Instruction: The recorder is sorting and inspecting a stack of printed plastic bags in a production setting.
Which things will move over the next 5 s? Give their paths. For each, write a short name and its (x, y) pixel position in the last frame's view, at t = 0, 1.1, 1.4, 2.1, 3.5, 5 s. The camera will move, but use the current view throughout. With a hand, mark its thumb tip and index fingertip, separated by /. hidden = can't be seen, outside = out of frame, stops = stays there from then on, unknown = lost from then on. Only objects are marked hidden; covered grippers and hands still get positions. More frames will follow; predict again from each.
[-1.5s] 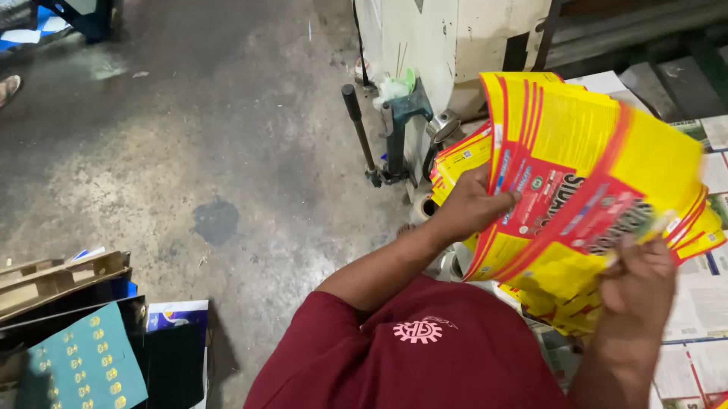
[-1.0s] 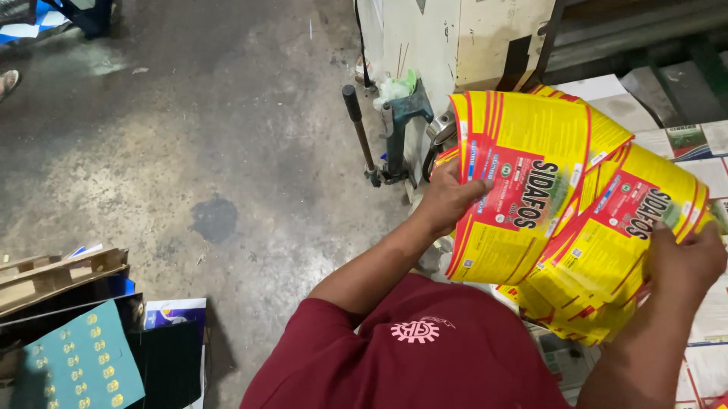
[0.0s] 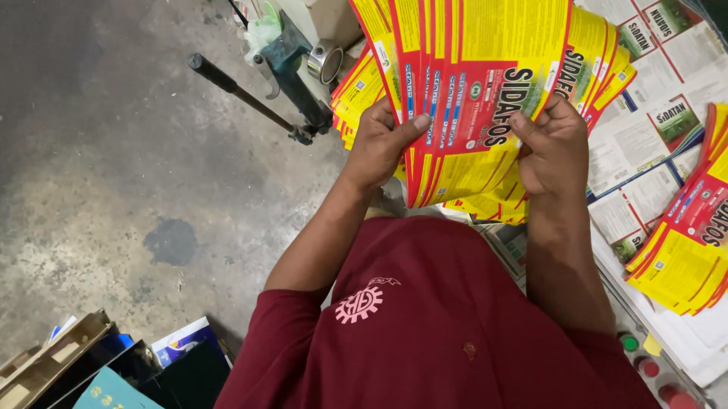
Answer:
first bunch of yellow and red SIDAFOS labels: (472, 102) (478, 100) (485, 99) (483, 101) (426, 101) (489, 92)
yellow and red SIDAFOS label: hidden hidden hidden hidden (529, 76) (547, 79)
left hand: (425, 120)/(432, 102) (424, 119)/(427, 97) (428, 119)/(426, 95) (425, 113)/(430, 93) (398, 100)/(406, 83) (423, 106)/(422, 84)
right hand: (511, 118)/(525, 97) (527, 119)/(526, 107) (535, 116)/(533, 103) (536, 119)/(547, 91) (567, 81)/(583, 56) outside

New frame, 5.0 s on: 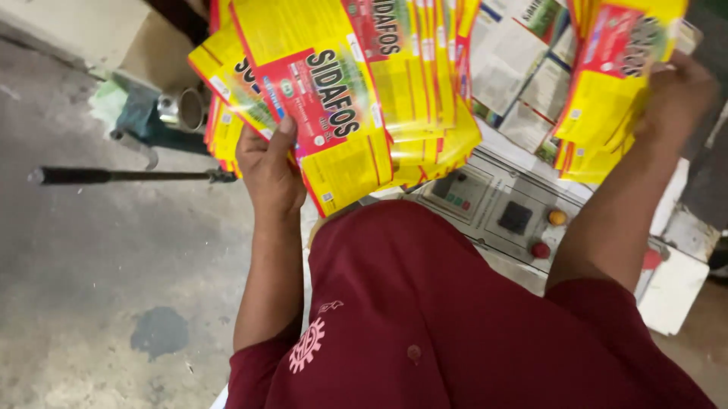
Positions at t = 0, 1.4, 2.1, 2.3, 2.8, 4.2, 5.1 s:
first bunch of yellow and red SIDAFOS labels: (309, 102) (363, 114) (373, 61) (373, 61) (373, 61) hidden hidden
thick stack of yellow and red SIDAFOS labels: (204, 148) (204, 148) (204, 148) (204, 148) (276, 83) (289, 125) (278, 151)
yellow and red SIDAFOS label: (620, 51) (549, 130) stops
left hand: (288, 120)/(277, 98) (345, 117)/(352, 95) (289, 100)/(221, 65) (291, 103)/(224, 64) (321, 130)/(262, 95) (326, 144)/(320, 117) (322, 163)/(311, 135)
right hand: (656, 63)/(663, 46) (419, 96)/(423, 68) (457, 38)/outside (374, 91)/(377, 53) (341, 90)/(343, 67) (405, 75)/(408, 63) (422, 75)/(432, 55)

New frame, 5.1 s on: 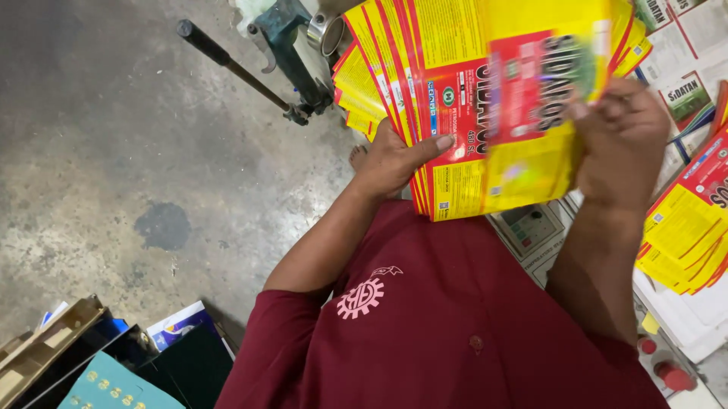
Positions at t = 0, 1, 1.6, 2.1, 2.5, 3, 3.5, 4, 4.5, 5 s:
thick stack of yellow and red SIDAFOS labels: (449, 108) (473, 110) (503, 98) (573, 90) (562, 92) (520, 101) (557, 94) (572, 92) (567, 89) (510, 101)
yellow and red SIDAFOS label: hidden hidden hidden hidden (496, 104) (591, 109) hidden hidden hidden hidden
yellow and red SIDAFOS label: hidden hidden hidden hidden hidden hidden hidden hidden (489, 108) (642, 76)
left hand: (449, 142)/(448, 113) (446, 143)/(444, 110) (438, 125)/(437, 101) (442, 127)/(440, 96) (443, 125)/(442, 102) (435, 126)/(436, 103) (438, 129)/(433, 99) (439, 132)/(434, 98) (446, 139)/(440, 104) (442, 140)/(442, 108)
right hand: (578, 103)/(598, 89) (597, 79)/(626, 39) (538, 99)/(535, 89) (508, 108)/(525, 97) (539, 95)/(552, 93) (648, 68)/(665, 64) (630, 80)/(642, 82) (557, 106)/(549, 101) (539, 115)/(555, 102) (688, 92)/(690, 69)

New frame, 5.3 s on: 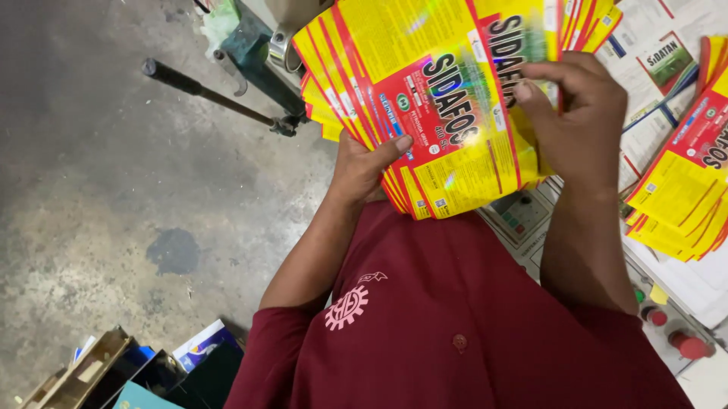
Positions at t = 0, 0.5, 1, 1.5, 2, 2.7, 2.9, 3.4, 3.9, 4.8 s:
thick stack of yellow and red SIDAFOS labels: (421, 108) (419, 105) (415, 114) (421, 115) (411, 111) (405, 114) (416, 112) (419, 114) (419, 115) (411, 111)
yellow and red SIDAFOS label: (518, 62) (502, 49) hidden hidden hidden hidden hidden hidden hidden hidden
yellow and red SIDAFOS label: hidden hidden (496, 76) (504, 63) (581, 50) hidden hidden hidden hidden hidden
yellow and red SIDAFOS label: hidden hidden hidden hidden hidden (485, 88) (563, 61) hidden hidden hidden
yellow and red SIDAFOS label: hidden hidden hidden hidden hidden hidden hidden (451, 105) (563, 67) hidden
right hand: (529, 89)/(532, 72) (499, 94)/(501, 74) (541, 66)/(552, 59) (481, 107)/(501, 91) (632, 63)/(622, 50) (526, 81)/(542, 57) (593, 76)/(601, 46) (488, 102)/(498, 107) (626, 59)/(620, 48) (544, 64)/(556, 45)

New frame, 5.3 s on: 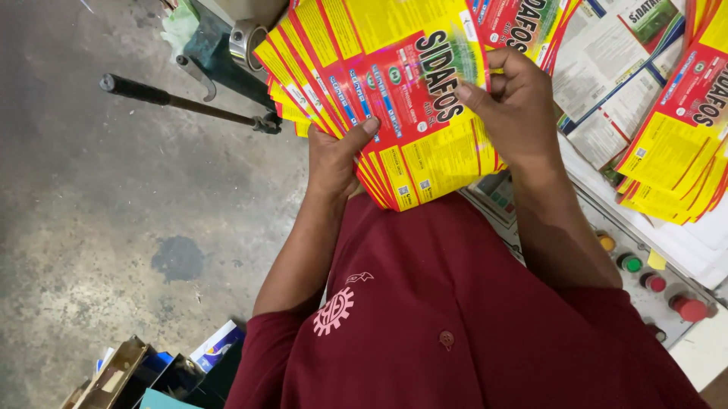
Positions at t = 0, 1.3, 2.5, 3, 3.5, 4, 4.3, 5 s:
yellow and red SIDAFOS label: (427, 89) (537, 43) hidden hidden hidden hidden hidden hidden
yellow and red SIDAFOS label: hidden hidden hidden hidden hidden (432, 87) (537, 33) (482, 75)
right hand: (459, 89)/(466, 71) (589, 41)/(601, 15) (474, 91)/(488, 74) (579, 44)/(592, 10) (583, 43)/(578, 17) (471, 88)/(479, 89) (603, 17)/outside (486, 65)/(478, 79)

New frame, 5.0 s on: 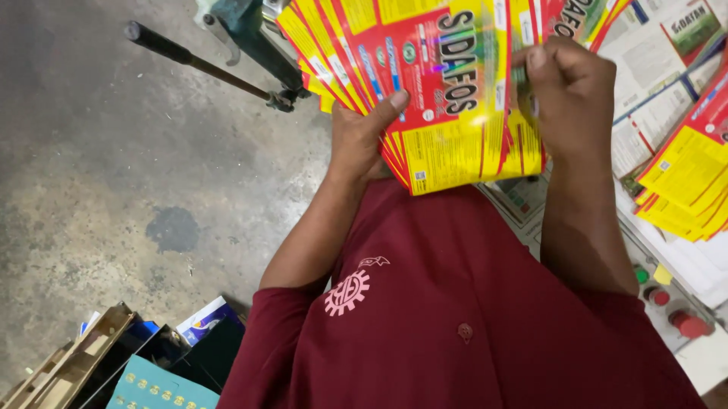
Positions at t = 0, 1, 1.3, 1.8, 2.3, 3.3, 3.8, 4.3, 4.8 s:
thick stack of yellow and red SIDAFOS labels: (419, 74) (410, 74) (387, 68) (424, 85) (410, 73) (436, 72) (425, 76) (423, 86) (426, 83)
yellow and red SIDAFOS label: hidden hidden hidden hidden (522, 40) (540, 64) hidden hidden hidden
left hand: (402, 97)/(392, 70) (387, 89)/(378, 64) (372, 89)/(356, 60) (412, 105)/(405, 81) (400, 98)/(391, 72) (407, 92)/(397, 62) (397, 90)/(392, 60) (398, 89)/(391, 63) (402, 89)/(394, 70)
right hand: (532, 57)/(520, 71) (501, 69)/(515, 20) (499, 71)/(515, 30) (497, 83)/(502, 78) (563, 43)/outside (558, 53)/(559, 34) (543, 52)/(529, 49) (521, 49)/(510, 54) (491, 62)/(504, 45)

